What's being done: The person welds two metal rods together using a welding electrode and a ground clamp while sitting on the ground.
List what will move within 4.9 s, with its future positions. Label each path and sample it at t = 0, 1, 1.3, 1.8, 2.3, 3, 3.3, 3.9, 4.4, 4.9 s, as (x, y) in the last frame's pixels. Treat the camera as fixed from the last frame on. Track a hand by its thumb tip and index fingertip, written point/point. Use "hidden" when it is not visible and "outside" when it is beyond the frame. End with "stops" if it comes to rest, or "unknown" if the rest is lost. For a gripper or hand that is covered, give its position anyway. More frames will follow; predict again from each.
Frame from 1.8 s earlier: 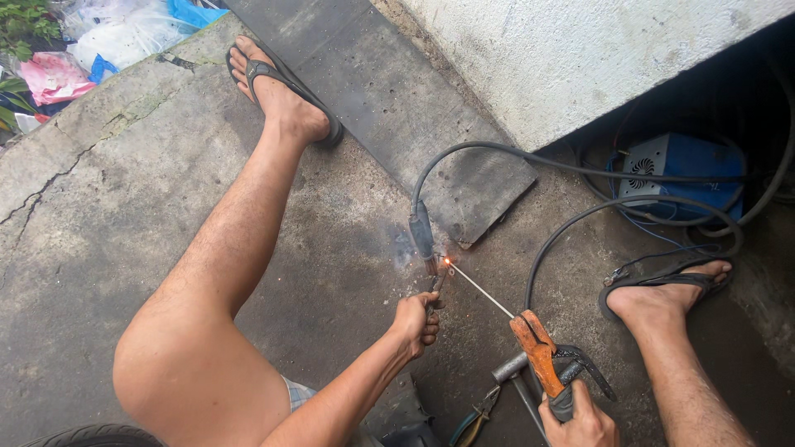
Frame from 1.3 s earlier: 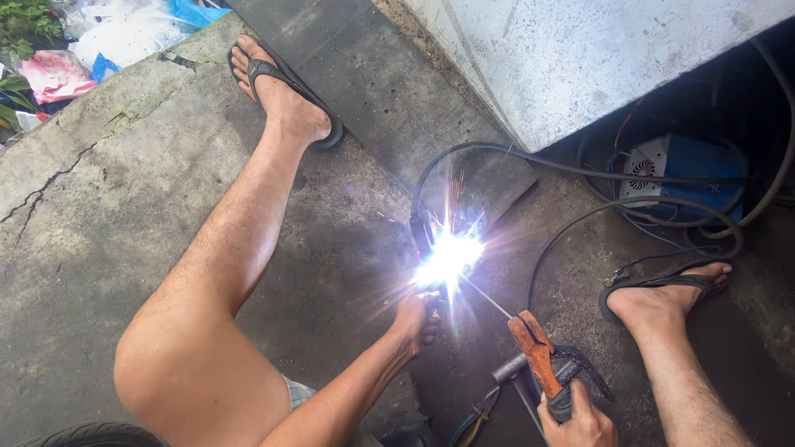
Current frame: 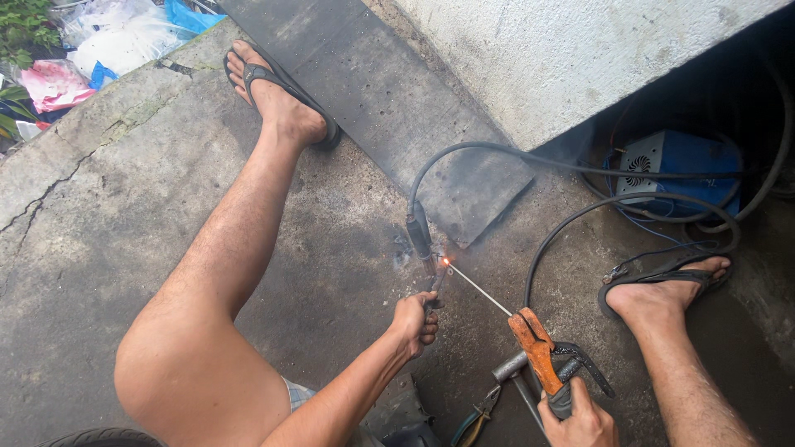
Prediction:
orange electrode holder with welding rod: (538, 350) (540, 352) (539, 352) (539, 346) (536, 333) (527, 331) (522, 329) stops
right hand: (547, 396)/(568, 390) (549, 398)/(571, 391) (549, 399)/(570, 390) (549, 390)/(569, 385) (538, 380)/(562, 377) (533, 381)/(555, 371) (529, 380)/(550, 370) stops

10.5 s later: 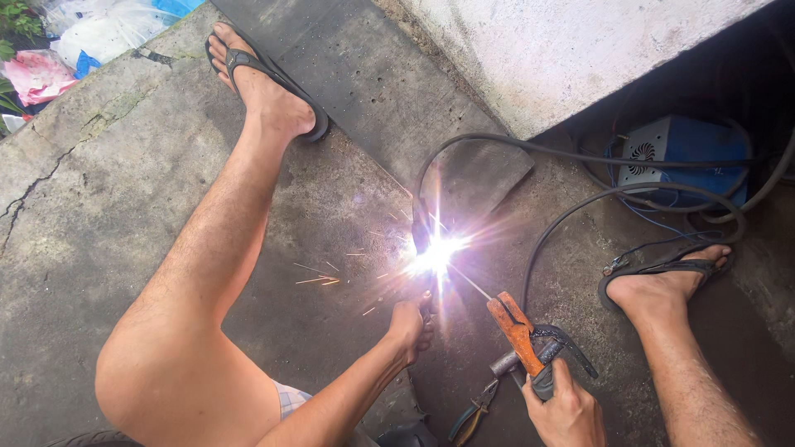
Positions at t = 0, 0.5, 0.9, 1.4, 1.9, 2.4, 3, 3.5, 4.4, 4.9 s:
orange electrode holder with welding rod: (518, 333) (521, 332) (520, 330) (591, 335) (669, 360) (556, 370) (486, 344) (510, 351) (497, 356) (501, 351)
dark metal rod workpiece: (430, 288) (431, 285) (432, 286) (423, 289) (425, 293) (425, 295) (426, 294) (433, 293) (446, 294) (445, 293)
black-handled ground clamp: (421, 231) (421, 231) (421, 231) (438, 250) (440, 254) (442, 257) (456, 259) (464, 262) (484, 271) (485, 272)
left hand: (427, 299)/(429, 313) (424, 295)/(432, 313) (424, 296)/(433, 312) (428, 305)/(430, 325) (437, 309)/(440, 322) (446, 314)/(444, 318) (447, 314)/(443, 318) (466, 323)/(461, 319) (476, 326)/(463, 326) (473, 326)/(463, 325)
right hand: (530, 381)/(552, 367) (528, 378)/(551, 368) (526, 381)/(551, 371) (573, 379)/(604, 378) (613, 382)/(630, 382) (591, 275)/(656, 236) (500, 371)/(516, 387) (517, 382)/(529, 386) (505, 390)/(517, 394) (587, 267)/(663, 233)

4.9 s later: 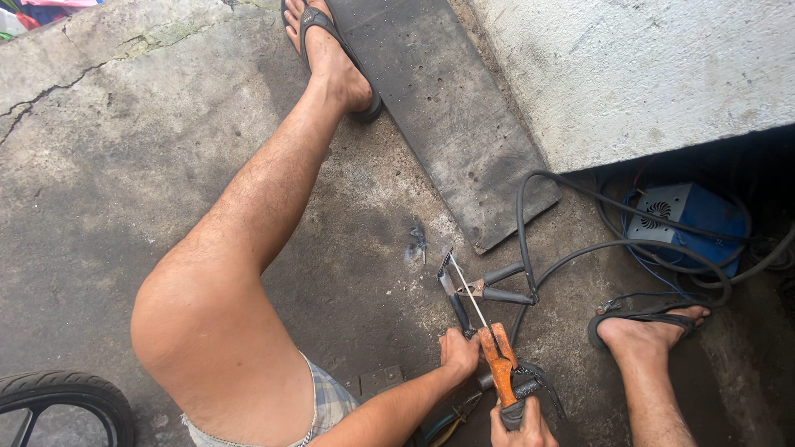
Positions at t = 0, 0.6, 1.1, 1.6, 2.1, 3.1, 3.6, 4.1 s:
right hand: (601, 302)/(677, 285) (608, 305)/(673, 291) (582, 326)/(623, 313) (506, 401)/(519, 405) (504, 402)/(520, 401) (507, 406)/(522, 403) (596, 344)/(615, 330) (507, 410)/(518, 413)

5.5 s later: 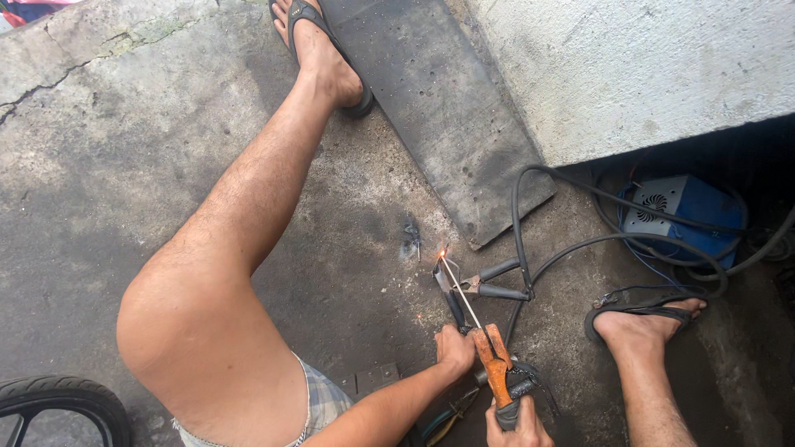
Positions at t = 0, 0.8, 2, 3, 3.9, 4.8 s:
right hand: (500, 404)/(513, 409) (503, 402)/(516, 396) (598, 295)/(663, 278) (604, 297)/(670, 279) stops

